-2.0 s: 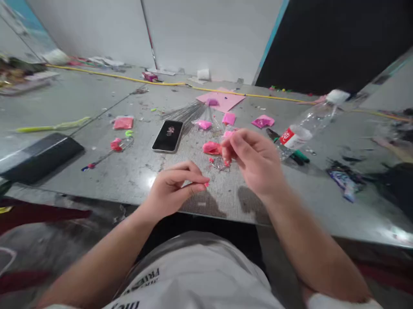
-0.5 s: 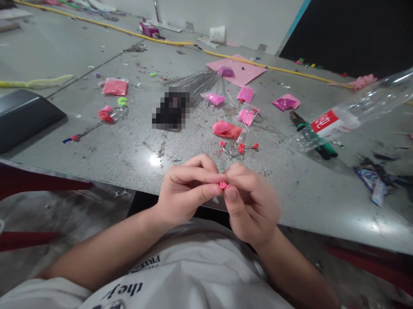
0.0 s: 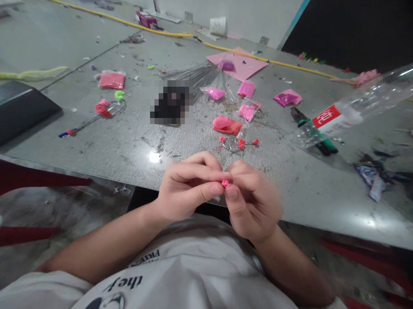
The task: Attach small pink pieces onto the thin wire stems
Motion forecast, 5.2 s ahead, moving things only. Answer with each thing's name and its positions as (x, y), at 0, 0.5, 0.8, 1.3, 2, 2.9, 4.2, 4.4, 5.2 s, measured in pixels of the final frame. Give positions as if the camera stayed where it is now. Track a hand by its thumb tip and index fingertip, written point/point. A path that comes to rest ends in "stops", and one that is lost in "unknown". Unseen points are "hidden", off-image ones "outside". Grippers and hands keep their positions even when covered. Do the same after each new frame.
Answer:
small pink clay rose: (225, 183) (224, 185) (222, 189) (226, 177) (214, 166) (212, 170) stops
coral-pink clay lump: (222, 123) (222, 123) (222, 123) (222, 123) (222, 123) (221, 120) (229, 119) (229, 120) (232, 125)
left hand: (221, 192)/(230, 180) (216, 188)/(232, 183) (213, 193)/(235, 192) (219, 181)/(233, 182) (211, 168)/(215, 168) (221, 123)/(223, 123) (234, 120)/(231, 127) (233, 122)/(232, 127) (231, 125)/(226, 128)
right hand: (225, 193)/(221, 197) (221, 196)/(220, 198) (217, 197)/(220, 201) (214, 201)/(224, 197) (235, 121)/(231, 124) (228, 125)/(228, 129) (240, 119)/(234, 120) (237, 121)/(232, 119) (233, 124)/(238, 119)

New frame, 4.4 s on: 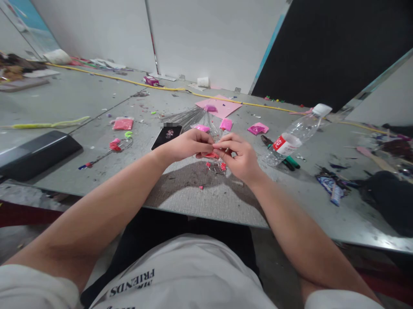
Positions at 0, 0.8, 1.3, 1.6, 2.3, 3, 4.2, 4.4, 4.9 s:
left hand: (214, 151)/(213, 154) (213, 153)/(209, 156) (217, 152)/(214, 155) (192, 179)/(196, 179) (201, 185)/(204, 189) (204, 185)/(205, 180) (205, 190)/(208, 182) (205, 190)/(208, 182) (203, 195)/(207, 186)
right hand: (215, 151)/(212, 150) (212, 153)/(217, 149) (223, 146)/(225, 149) (222, 147)/(226, 151) (224, 144)/(225, 149) (210, 189)/(205, 187) (207, 191)/(205, 189) stops

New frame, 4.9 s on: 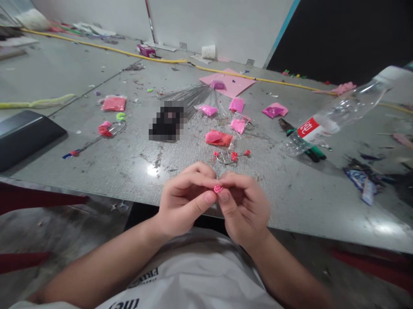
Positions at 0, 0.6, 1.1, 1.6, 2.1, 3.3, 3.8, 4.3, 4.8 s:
small pink clay rose: (217, 189) (216, 194) (216, 195) (219, 202) (219, 201) (260, 198) (230, 174) hidden hidden
coral-pink clay lump: (214, 136) (214, 136) (214, 136) (214, 136) (214, 136) (214, 136) (214, 136) (202, 117) (212, 124)
left hand: (211, 197)/(218, 187) (211, 201)/(223, 194) (212, 200)/(219, 196) (213, 207)/(226, 204) (214, 203)/(226, 202) (240, 196)/(238, 206) (218, 141)/(216, 130) (210, 122)/(198, 123) (220, 127)/(216, 132)
right hand: (216, 196)/(217, 188) (212, 202)/(218, 191) (210, 207)/(217, 195) (210, 209)/(223, 205) (212, 208)/(225, 198) (246, 203)/(250, 198) (224, 178)/(222, 177) (221, 134)/(220, 135) (220, 127)/(219, 128)

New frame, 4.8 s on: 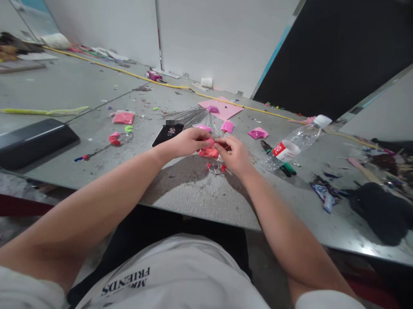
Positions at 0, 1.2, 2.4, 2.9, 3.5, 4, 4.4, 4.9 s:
wire stem ornament with red flowers: (217, 169) (217, 169) (217, 169) (216, 168) (219, 146) stops
coral-pink clay lump: (208, 142) (189, 136) hidden (187, 134) hidden hidden hidden hidden
left hand: (214, 144)/(211, 148) (193, 140)/(193, 135) (208, 142)/(204, 144) (214, 165)/(210, 167) (216, 149)/(215, 151) (216, 145)/(214, 147) stops
right hand: (214, 144)/(213, 145) (226, 138)/(229, 143) (232, 170)/(230, 173) (227, 163)/(226, 171) (246, 137)/(245, 140) (227, 141)/(228, 140) (226, 144)/(226, 143) (221, 149)/(224, 146)

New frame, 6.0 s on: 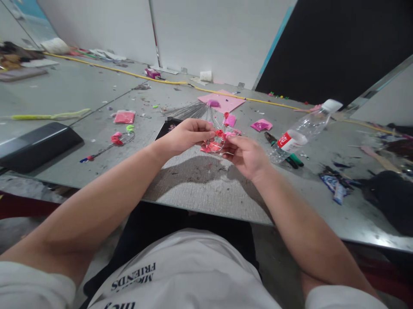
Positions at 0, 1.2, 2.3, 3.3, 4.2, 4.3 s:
wire stem ornament with red flowers: (219, 136) (219, 137) (220, 135) (220, 135) (210, 133) (210, 133)
left hand: (218, 135)/(215, 139) (217, 136)/(217, 139) (218, 135)/(217, 139) (218, 135)/(218, 139) (209, 128)/(209, 129) (209, 128)/(210, 129)
right hand: (228, 135)/(225, 140) (225, 139)/(225, 142) (223, 141)/(223, 142) (224, 139)/(224, 142) (210, 149)/(205, 148) (210, 150)/(205, 149)

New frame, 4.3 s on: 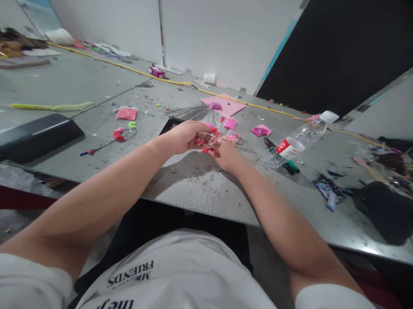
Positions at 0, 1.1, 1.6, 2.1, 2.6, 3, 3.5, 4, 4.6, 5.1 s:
left hand: (212, 130)/(213, 131) (215, 145)/(209, 134) (217, 146)/(209, 135) (220, 147)/(209, 137) (217, 147)/(216, 134) (218, 149)/(220, 136) (218, 147)/(220, 138) (217, 141)/(219, 132) stops
right hand: (210, 151)/(206, 150) (221, 142)/(222, 142) (221, 143)/(222, 142) (217, 145)/(222, 144) (222, 142)/(222, 143) (223, 143)/(223, 146) (222, 143)/(224, 146) (224, 141)/(223, 141) (223, 143)/(221, 143) (223, 144)/(221, 143)

